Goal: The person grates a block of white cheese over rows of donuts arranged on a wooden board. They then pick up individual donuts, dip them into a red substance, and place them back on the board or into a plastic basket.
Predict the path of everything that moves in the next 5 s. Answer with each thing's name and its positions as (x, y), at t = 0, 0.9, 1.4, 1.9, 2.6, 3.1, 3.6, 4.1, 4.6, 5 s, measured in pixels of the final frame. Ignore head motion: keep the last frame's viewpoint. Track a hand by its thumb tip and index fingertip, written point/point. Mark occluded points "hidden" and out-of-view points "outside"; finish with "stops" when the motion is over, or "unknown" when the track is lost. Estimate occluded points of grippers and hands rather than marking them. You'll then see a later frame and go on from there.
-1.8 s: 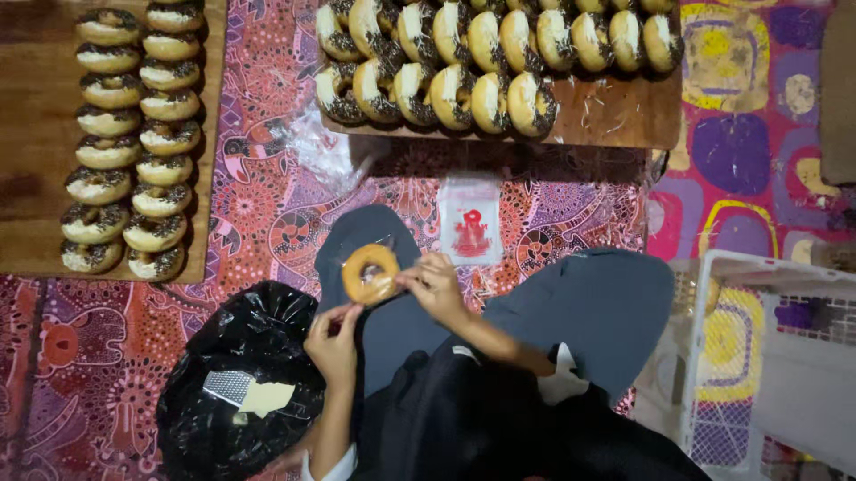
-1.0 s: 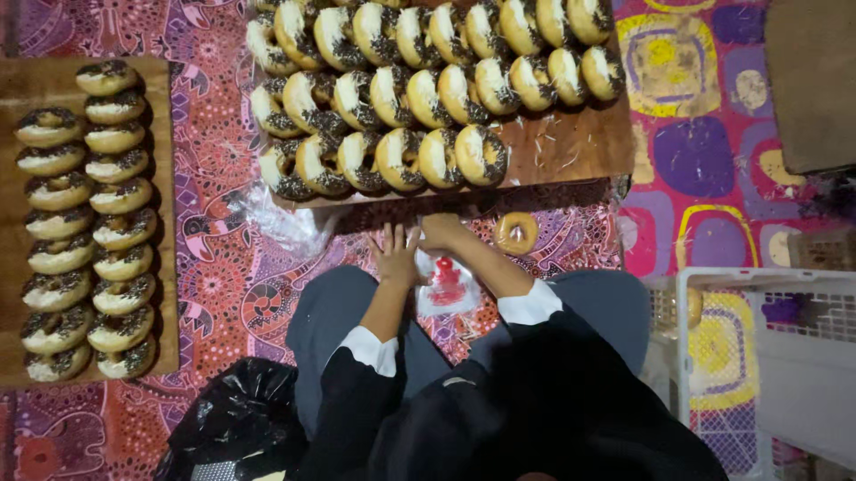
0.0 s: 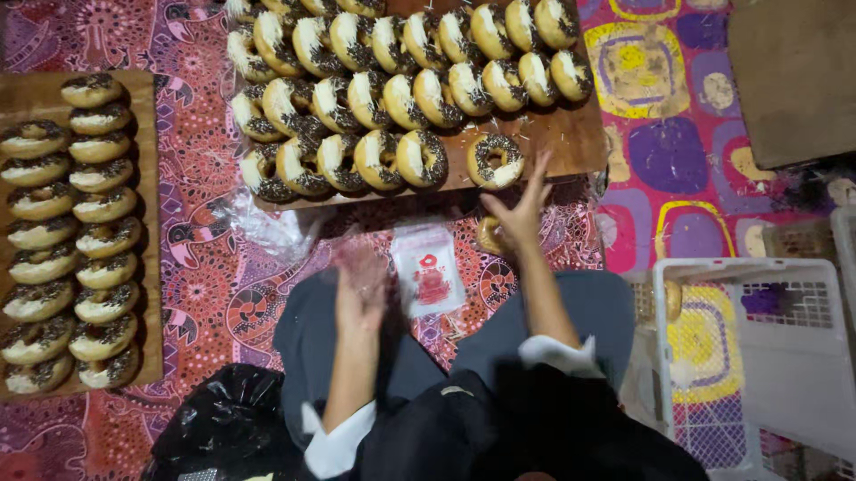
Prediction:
chocolate and cheese donut: (495, 160) (449, 269) (500, 340) (489, 379) (432, 392) (373, 336) (517, 240) stops
chocolate and cheese donut: (421, 158) (421, 158) (421, 158) (421, 158) (421, 158) (421, 158) (421, 158) (421, 158) (465, 171) (464, 210)
clear plastic bag with red logo: (361, 267) (443, 269) (495, 336) (488, 374) (432, 400) (373, 338) (516, 241) stops
clear plastic bag with red logo: (428, 270) (428, 270) (428, 270) (428, 270) (428, 270) (428, 270) (434, 279) (408, 268) (344, 264) (370, 250)
left hand: (341, 256)/(360, 243) (446, 256)/(462, 243) (484, 314)/(491, 310) (472, 346)/(472, 336) (404, 349)/(413, 344) (360, 368)/(358, 356) (423, 287)/(408, 232) (382, 261)/(391, 255) (322, 262)/(344, 248) (351, 255)/(368, 241)
right hand: (485, 192)/(554, 146) (479, 295)/(533, 235) (507, 319)/(501, 300) (492, 354)/(493, 340) (437, 361)/(429, 343) (398, 341)/(406, 320) (442, 238)/(431, 223) (422, 318)/(409, 269) (453, 201)/(494, 133) (443, 234)/(528, 187)

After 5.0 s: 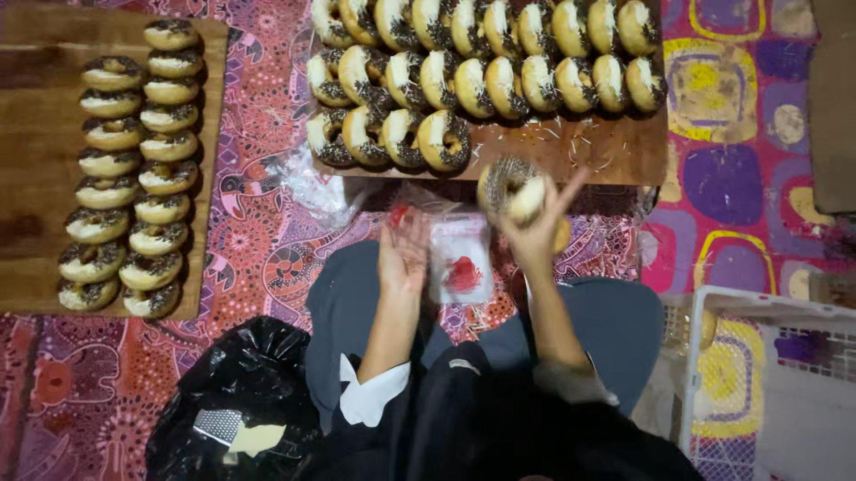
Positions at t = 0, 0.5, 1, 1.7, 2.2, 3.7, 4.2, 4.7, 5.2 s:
chocolate and cheese donut: (512, 191) (469, 258) (519, 329) (497, 390) (403, 317) hidden hidden hidden hidden
chocolate and cheese donut: (444, 142) (444, 142) (444, 142) (444, 142) (444, 142) (444, 142) (444, 142) (500, 149) (496, 257)
clear plastic bag with red logo: (408, 220) (471, 261) (540, 345) (532, 426) (424, 322) hidden hidden hidden hidden
clear plastic bag with red logo: (461, 262) (461, 262) (461, 262) (461, 262) (461, 262) (462, 261) (424, 241) (374, 234) (437, 228)
left hand: (383, 225)/(402, 213) (458, 251)/(466, 243) (484, 285)/(500, 283) (476, 326)/(496, 315) (384, 334)/(377, 321) (445, 283)/(438, 230) (400, 235)/(412, 227) (358, 230)/(379, 221) (406, 219)/(412, 212)
right hand: (485, 213)/(579, 177) (482, 294)/(542, 232) (532, 294)/(525, 272) (486, 359)/(477, 339) (428, 320)/(427, 315) (436, 242)/(439, 238) (434, 293)/(435, 230) (496, 186)/(549, 121) (487, 268)/(561, 206)

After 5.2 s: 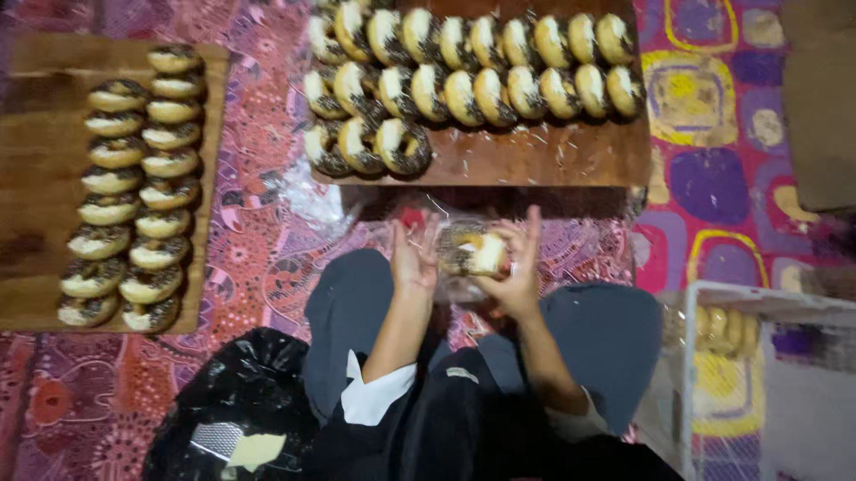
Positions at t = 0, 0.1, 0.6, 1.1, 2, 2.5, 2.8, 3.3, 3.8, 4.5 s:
chocolate and cheese donut: (476, 251) (468, 246) (481, 246) (479, 290) (483, 370) (383, 321) (511, 235) (534, 238) stops
chocolate and cheese donut: (403, 147) (403, 147) (403, 147) (403, 147) (403, 147) (403, 147) (403, 147) (403, 147) (403, 147) (447, 187)
clear plastic bag with red logo: (421, 230) (429, 226) (457, 228) (478, 290) (482, 379) (383, 321) (511, 235) (534, 235) stops
clear plastic bag with red logo: (457, 256) (457, 256) (457, 256) (457, 256) (457, 256) (457, 256) (457, 256) (459, 266) (335, 220) (357, 209)
left hand: (393, 224)/(398, 217) (413, 221)/(413, 212) (454, 235)/(460, 228) (447, 261)/(449, 253) (449, 326)/(479, 304) (362, 342)/(356, 335) (455, 281)/(430, 243) (444, 282)/(438, 229) (327, 226)/(344, 213) (345, 225)/(366, 203)
right hand: (470, 264)/(535, 200) (469, 274)/(538, 214) (472, 275)/(555, 211) (486, 264)/(486, 259) (485, 349)/(475, 313) (411, 320)/(411, 315) (510, 244)/(512, 233) (445, 254)/(452, 246) (403, 185)/(445, 140) (437, 214)/(515, 159)

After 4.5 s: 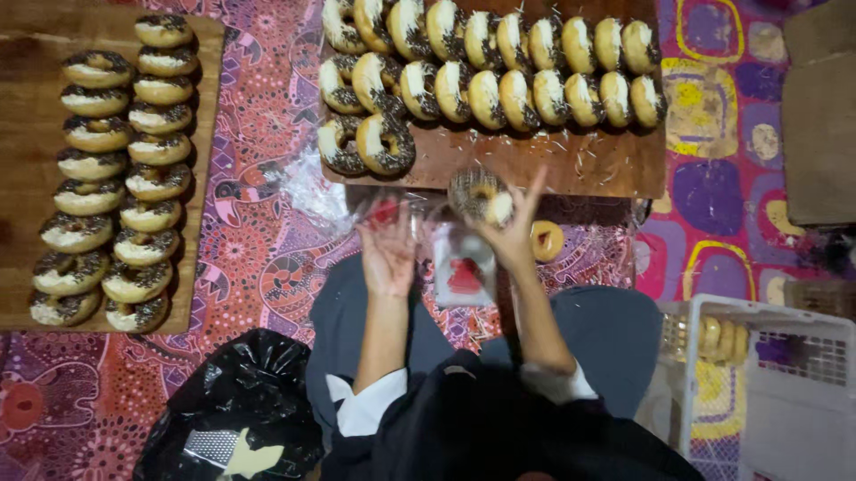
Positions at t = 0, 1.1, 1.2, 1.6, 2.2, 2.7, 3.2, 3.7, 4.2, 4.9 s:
chocolate and cheese donut: (480, 198) (557, 351) (560, 364) (544, 440) (399, 335) (576, 240) stops
chocolate and cheese donut: (385, 143) (385, 143) (385, 143) (385, 143) (385, 143) (385, 143) (385, 143) (425, 156) (470, 198) (526, 311)
clear plastic bag with red logo: (388, 222) (606, 393) (600, 407) (564, 461) (408, 343) (578, 240) stops
clear plastic bag with red logo: (463, 267) (463, 267) (463, 267) (463, 267) (463, 267) (463, 267) (469, 283) (355, 270) (374, 239) (514, 296)
left hand: (355, 224)/(378, 201) (506, 278)/(524, 272) (518, 304)/(534, 302) (547, 412)/(558, 398) (366, 348)/(358, 341) (454, 287)/(430, 235) (452, 260)/(409, 222) (325, 272)/(341, 260) (344, 237)/(364, 221) (478, 263)/(483, 255)
right hand: (458, 220)/(543, 165) (570, 292)/(563, 268) (555, 326)/(547, 306) (546, 394)/(526, 361) (423, 322)/(422, 325) (535, 238)/(549, 222) (453, 274)/(449, 274) (419, 184)/(461, 118) (451, 215)/(512, 164) (524, 287)/(525, 270)

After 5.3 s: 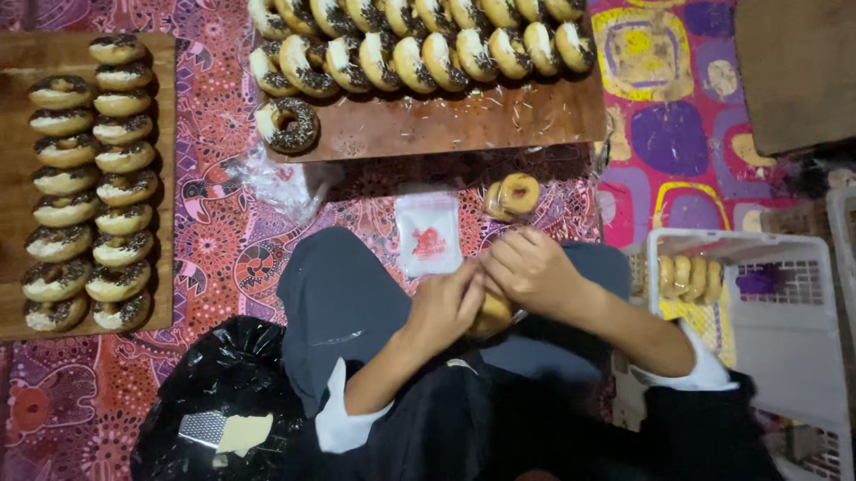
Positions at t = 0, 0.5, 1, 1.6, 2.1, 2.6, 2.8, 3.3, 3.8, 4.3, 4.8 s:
chocolate and cheese donut: (496, 202) (496, 202) (496, 202) (496, 202) (572, 230) (672, 267) (749, 336) hidden hidden hidden hidden
chocolate and cheese donut: (519, 194) (519, 194) (519, 194) (519, 194) (587, 232) (676, 282) (732, 339) hidden hidden hidden hidden
chocolate and cheese donut: (491, 313) (471, 317) (392, 283) (461, 325) (526, 206) (667, 306) (703, 348) hidden hidden hidden hidden
chocolate and cheese donut: (288, 124) (288, 124) (288, 124) (288, 124) (288, 124) (288, 124) (288, 124) (288, 124) (288, 124) (288, 124) (359, 129)
clear plastic bag with red logo: (488, 310) (469, 327) (392, 283) (460, 326) (523, 208) (660, 312) (699, 352) hidden hidden hidden hidden
clear plastic bag with red logo: (428, 234) (428, 234) (428, 234) (428, 234) (428, 234) (428, 234) (428, 234) (428, 234) (429, 254) (254, 247) (246, 248)
left hand: (476, 278)/(478, 270) (426, 268)/(465, 261) (337, 318)/(337, 310) (452, 325)/(439, 316) (511, 201)/(489, 198) (492, 294)/(492, 255) (440, 266)/(430, 246) (415, 245)/(392, 238) (412, 263)/(400, 221) (260, 243)/(276, 232) (237, 257)/(256, 239)
right hand: (502, 266)/(501, 250) (466, 311)/(462, 289) (414, 280)/(414, 278) (456, 335)/(464, 306) (526, 210)/(539, 203) (665, 312)/(687, 278) (690, 353)/(772, 334) (506, 225)/(499, 223) (410, 248)/(413, 243) (332, 234)/(335, 188) (376, 168)/(419, 104)

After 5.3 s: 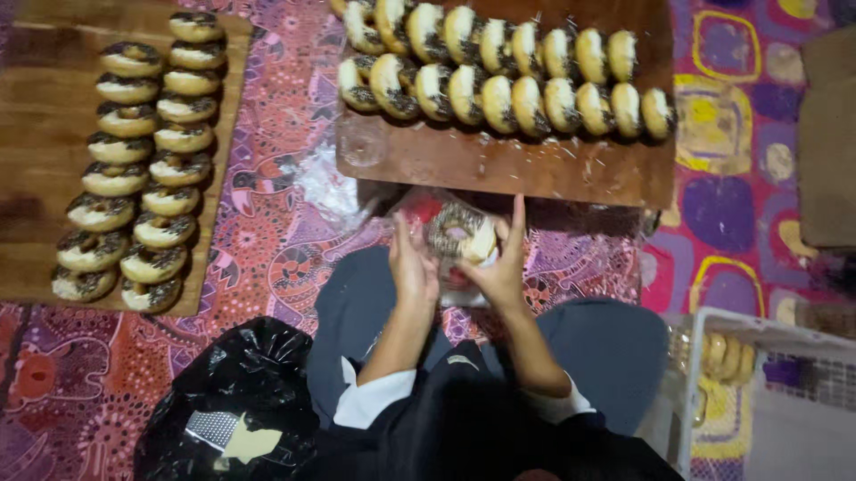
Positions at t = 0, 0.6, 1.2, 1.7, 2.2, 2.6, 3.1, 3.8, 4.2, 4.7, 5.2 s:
chocolate and cheese donut: (463, 234) (541, 308) (578, 444) (465, 311) (520, 278) (590, 263) stops
chocolate and cheese donut: (657, 114) (657, 114) (657, 114) (657, 114) (657, 114) (657, 114) (657, 114) (637, 188) (602, 280) (515, 267) (571, 357)
clear plastic bag with red logo: (431, 218) (558, 317) (603, 462) (473, 315) (521, 277) (590, 263) stops
clear plastic bag with red logo: (476, 274) (476, 274) (476, 274) (476, 274) (476, 274) (480, 310) (449, 264) (454, 269) (521, 242) (517, 263) (580, 356)
left hand: (402, 223)/(404, 214) (511, 290)/(495, 249) (537, 389)/(551, 380) (409, 309)/(412, 310) (451, 318)/(444, 287) (456, 284)/(464, 256) (430, 256)/(445, 254) (426, 261)/(443, 255) (489, 223)/(521, 219) (523, 258)/(531, 256) (558, 316)/(569, 321)
right hand: (461, 268)/(534, 201) (537, 279)/(536, 265) (570, 365)/(553, 317) (472, 299)/(463, 294) (509, 287)/(521, 276) (463, 286)/(459, 284) (605, 235)/(615, 212) (619, 214)/(709, 200) (597, 295)/(705, 265) (563, 302)/(635, 262) (582, 337)/(578, 316)

